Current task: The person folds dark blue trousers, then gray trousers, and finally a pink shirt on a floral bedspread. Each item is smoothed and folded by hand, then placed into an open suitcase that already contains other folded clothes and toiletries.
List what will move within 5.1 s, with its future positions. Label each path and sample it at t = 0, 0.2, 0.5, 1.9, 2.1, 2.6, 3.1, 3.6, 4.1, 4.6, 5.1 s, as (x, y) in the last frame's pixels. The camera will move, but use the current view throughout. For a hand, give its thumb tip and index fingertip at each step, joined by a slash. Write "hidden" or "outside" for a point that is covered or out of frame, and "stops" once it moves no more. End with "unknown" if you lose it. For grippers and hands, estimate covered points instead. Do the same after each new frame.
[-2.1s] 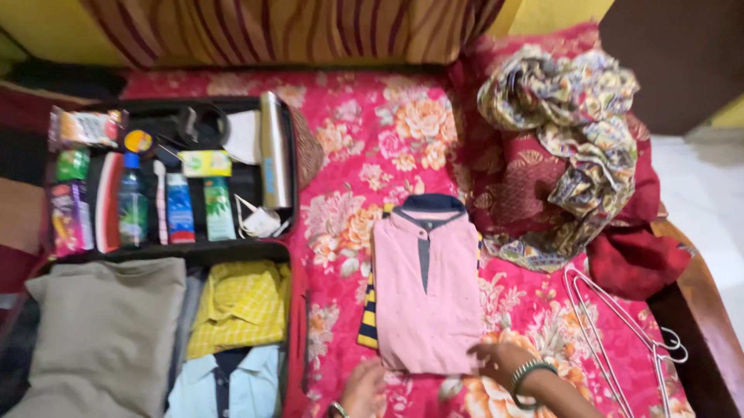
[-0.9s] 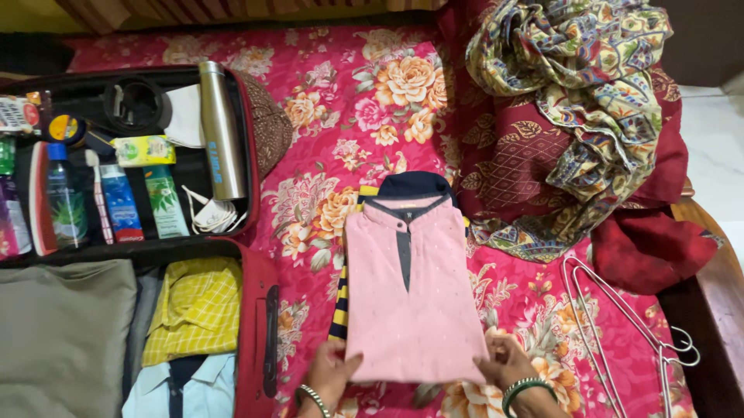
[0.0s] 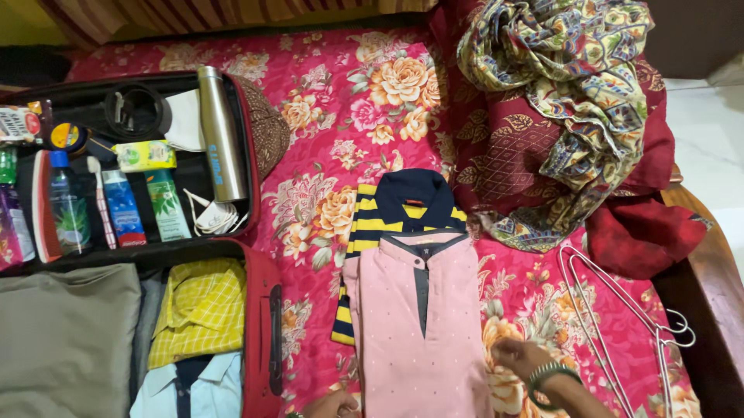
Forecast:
pink dotted shirt: (421, 339) (421, 339) (417, 324) outside outside hidden hidden hidden hidden hidden (570, 382)
left hand: (364, 409)/(362, 399) (362, 381)/(359, 368) (368, 342)/(365, 328) outside/(357, 370) (293, 345)/(305, 308) unknown
right hand: (491, 350)/(493, 343) (477, 295)/(489, 282) (446, 258)/(468, 234) (654, 215)/(660, 200) outside unknown

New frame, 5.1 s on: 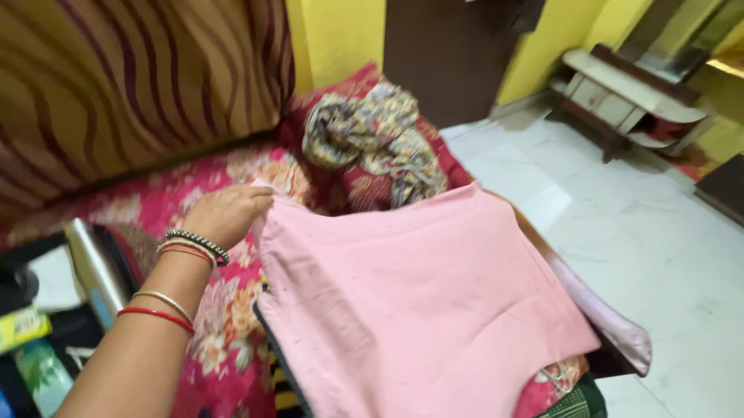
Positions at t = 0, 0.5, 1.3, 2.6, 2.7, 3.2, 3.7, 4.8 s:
pink dotted shirt: (418, 308) (379, 308) (392, 305) (405, 318) (405, 325) (399, 302) (394, 300) (385, 300)
left hand: (256, 205)/(265, 204) (261, 357)/(245, 329) outside outside outside outside/(310, 411) outside/(274, 410) (475, 330)/(455, 302)
right hand: (347, 410)/(346, 394) outside (440, 404)/(413, 381) (576, 326)/(550, 316) (579, 327)/(554, 318) (537, 265)/(528, 262) (434, 342)/(420, 320) (519, 287)/(521, 274)

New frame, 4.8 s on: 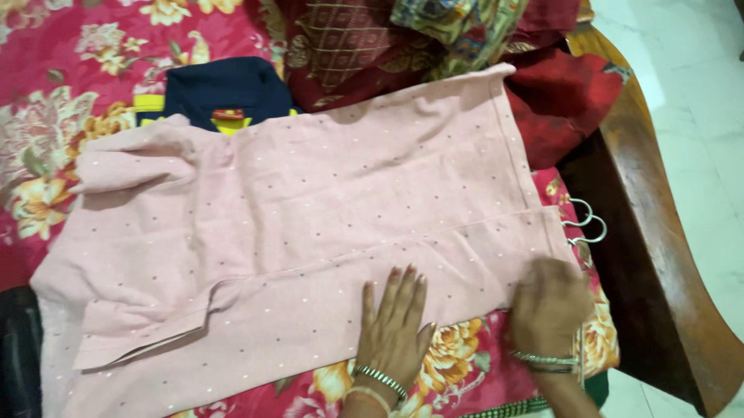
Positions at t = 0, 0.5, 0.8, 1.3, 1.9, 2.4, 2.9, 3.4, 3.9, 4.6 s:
pink dotted shirt: (314, 238) (313, 233) (315, 238) (326, 243) (294, 248) (284, 244) (292, 246) (303, 249) (312, 251) (328, 244)
left hand: (432, 323)/(418, 275) (457, 298)/(444, 253) (440, 304)/(434, 261) (315, 339)/(305, 295) (135, 392)/(73, 371) (106, 373)/(102, 377) (120, 384)/(107, 370) (90, 412)/(95, 390) (233, 345)/(200, 309) (79, 358)/(72, 335)
right hand: (524, 279)/(535, 261) (565, 272)/(583, 263) (430, 292)/(439, 246) (329, 326)/(321, 282) (220, 266)/(219, 243) (165, 305)/(144, 268) (175, 300)/(170, 287) (274, 358)/(247, 352) (237, 349)/(219, 305) (231, 344)/(223, 297)

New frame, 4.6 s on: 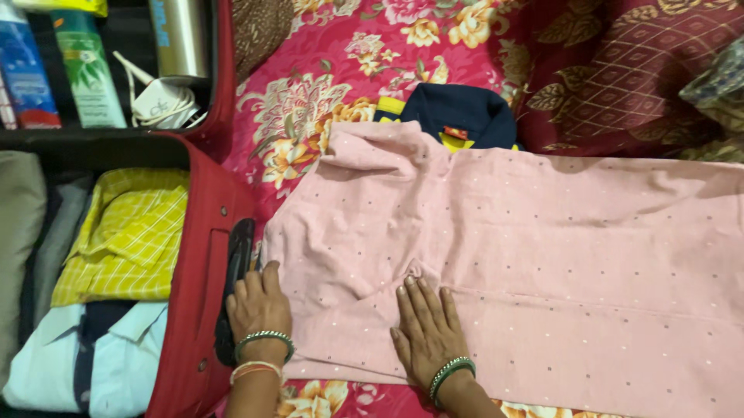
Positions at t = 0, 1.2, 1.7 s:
pink dotted shirt: (517, 276) (510, 270) (513, 255)
left hand: (270, 284)/(271, 263) (393, 233)/(384, 195) (307, 181)/(295, 174)
right hand: (395, 330)/(404, 285) (444, 288)/(446, 241) (439, 237)/(444, 195)

